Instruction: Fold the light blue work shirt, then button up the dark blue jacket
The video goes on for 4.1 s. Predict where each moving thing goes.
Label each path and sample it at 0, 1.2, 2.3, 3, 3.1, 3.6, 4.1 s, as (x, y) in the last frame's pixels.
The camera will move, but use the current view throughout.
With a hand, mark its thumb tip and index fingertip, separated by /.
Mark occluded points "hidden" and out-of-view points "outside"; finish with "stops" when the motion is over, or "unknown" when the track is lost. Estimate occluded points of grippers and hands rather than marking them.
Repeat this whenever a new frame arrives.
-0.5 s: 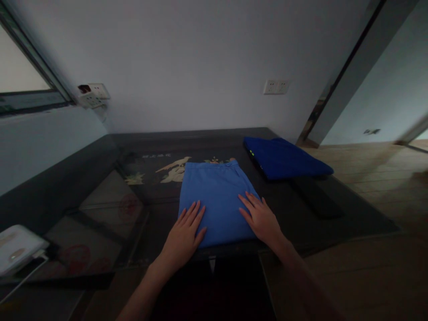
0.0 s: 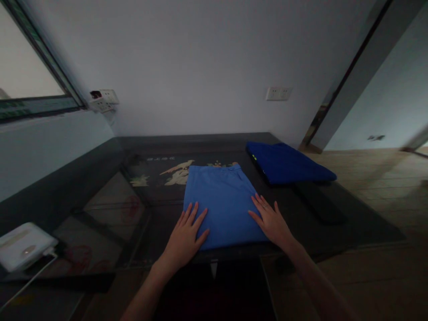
left hand: (206, 229)/(207, 209) (181, 206)/(182, 197) (177, 249)/(179, 232) (207, 250)/(210, 223) (207, 251)/(210, 224) (193, 223)/(200, 207) (190, 169)/(190, 171)
right hand: (250, 211)/(251, 197) (215, 179)/(215, 169) (190, 175)/(192, 168) (186, 176)/(186, 169) (186, 176)/(186, 169) (190, 164)/(191, 160) (251, 177)/(247, 172)

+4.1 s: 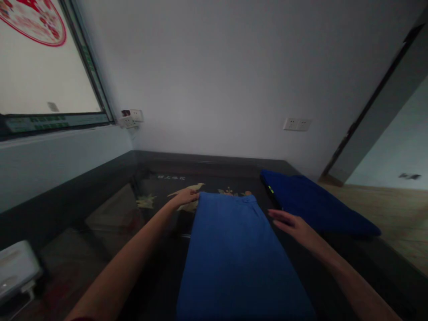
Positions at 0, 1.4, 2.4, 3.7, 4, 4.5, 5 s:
light blue work shirt: (234, 250) (235, 245) (295, 208) (315, 199) (316, 199) (312, 199) (312, 199)
left hand: (201, 197)/(200, 198) (211, 198)/(212, 196) (248, 164)/(252, 169) unknown
right hand: (273, 222)/(267, 213) (285, 272)/(271, 257) (341, 228)/(321, 211) (362, 213)/(351, 206) (359, 216)/(349, 207) (349, 192)/(345, 187) (327, 204)/(323, 196)

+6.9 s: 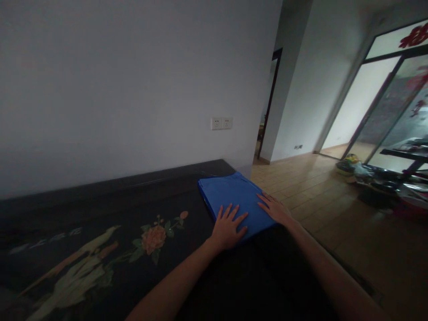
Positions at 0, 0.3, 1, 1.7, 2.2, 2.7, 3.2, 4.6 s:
left hand: (247, 228)/(248, 213) (231, 229)/(234, 219) outside outside outside outside stops
right hand: (259, 204)/(257, 195) (257, 202)/(254, 194) outside outside outside outside outside outside

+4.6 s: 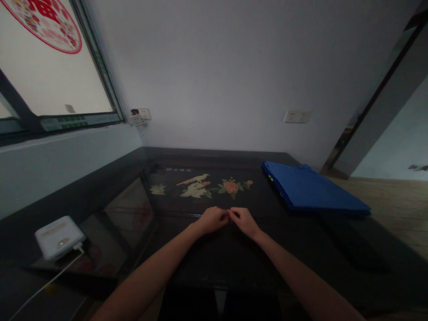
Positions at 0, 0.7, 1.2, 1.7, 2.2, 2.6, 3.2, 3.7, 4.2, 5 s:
right hand: (228, 211)/(234, 221) (228, 211)/(234, 221) (228, 211)/(235, 221) (228, 211)/(233, 221) (228, 211)/(233, 221) (228, 211)/(234, 221) (228, 211)/(234, 221) (228, 211)/(234, 222) (228, 212)/(233, 222) (259, 195)/(258, 192)

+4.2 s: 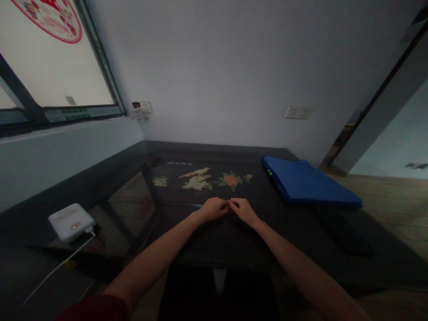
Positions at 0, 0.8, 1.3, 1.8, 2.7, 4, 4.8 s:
light blue work shirt: (308, 180) (308, 180) (308, 179) (306, 178) (237, 192) (226, 176) (236, 198)
left hand: (227, 208)/(227, 211) (229, 209)/(225, 213) (229, 209)/(225, 213) (229, 209)/(224, 213) (212, 180)/(219, 188) (217, 202)/(234, 194) (228, 195)/(231, 191)
right hand: (228, 201)/(233, 211) (258, 187)/(257, 184) (285, 184)/(289, 182) (287, 175)/(288, 174) (215, 216)/(211, 207) (243, 187)/(238, 186) (240, 200)/(238, 186)

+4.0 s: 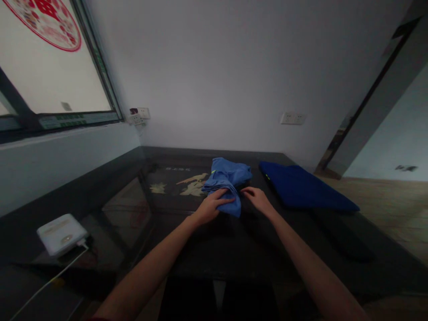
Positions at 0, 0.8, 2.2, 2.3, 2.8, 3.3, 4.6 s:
light blue work shirt: (226, 183) (237, 205) (227, 200) (225, 209) (218, 219) (212, 216) (224, 207)
left hand: (217, 209)/(234, 201) (229, 201)/(231, 197) (157, 178)/(156, 180) unknown
right hand: (242, 193)/(238, 192) (240, 206)/(237, 192) (298, 209)/(295, 208) (302, 218)/(297, 217) (275, 244)/(277, 256) (250, 184)/(252, 179) (251, 258)/(244, 239)

